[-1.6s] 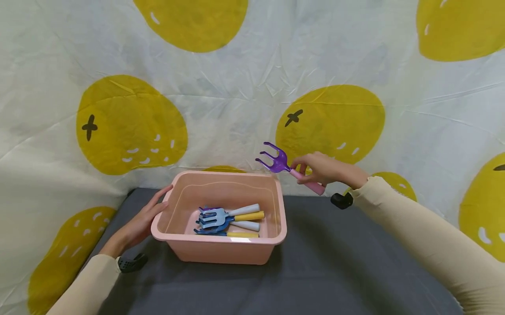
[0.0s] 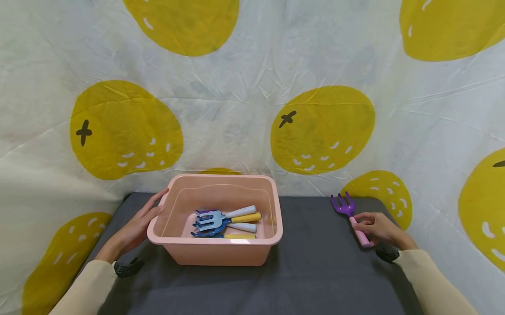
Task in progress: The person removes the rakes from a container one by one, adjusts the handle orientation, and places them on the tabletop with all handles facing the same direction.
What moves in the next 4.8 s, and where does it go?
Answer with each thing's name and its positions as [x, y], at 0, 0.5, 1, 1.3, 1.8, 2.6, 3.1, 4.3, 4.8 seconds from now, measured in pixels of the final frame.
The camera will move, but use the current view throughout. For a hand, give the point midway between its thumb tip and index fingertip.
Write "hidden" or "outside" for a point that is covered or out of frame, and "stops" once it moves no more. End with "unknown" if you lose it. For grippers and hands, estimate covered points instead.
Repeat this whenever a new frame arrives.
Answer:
right hand: [359, 224] [365, 225] [366, 222] [366, 212] [343, 188] [286, 169] [256, 175] [232, 216] [226, 210]

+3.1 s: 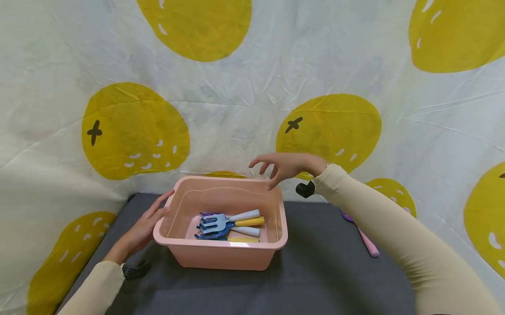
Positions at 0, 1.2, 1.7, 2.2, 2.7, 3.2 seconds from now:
light blue hand rake with pale handle: [230, 220] [230, 220] [230, 220] [232, 211] [234, 201] [253, 178]
right hand: [263, 179] [237, 219] [231, 213] unknown

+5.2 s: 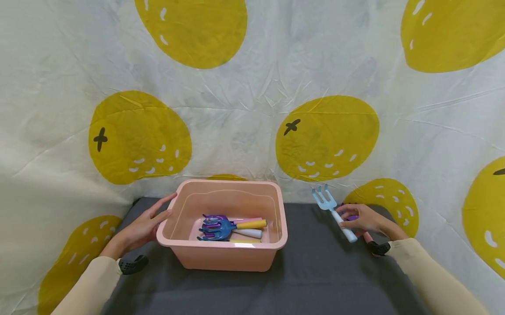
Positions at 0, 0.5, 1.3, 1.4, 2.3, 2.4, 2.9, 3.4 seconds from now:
light blue hand rake with pale handle: [335, 214] [341, 226] stops
right hand: [344, 219] [350, 231] [350, 234] [350, 234] [337, 195] [334, 190] [306, 171] [278, 169]

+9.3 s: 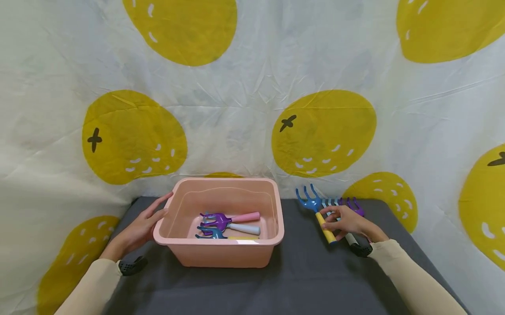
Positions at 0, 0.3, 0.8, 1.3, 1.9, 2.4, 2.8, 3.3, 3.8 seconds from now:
right hand: [326, 220] [328, 228] [329, 230] [329, 230] [331, 218] [320, 189] [301, 175] [278, 173] [246, 191]

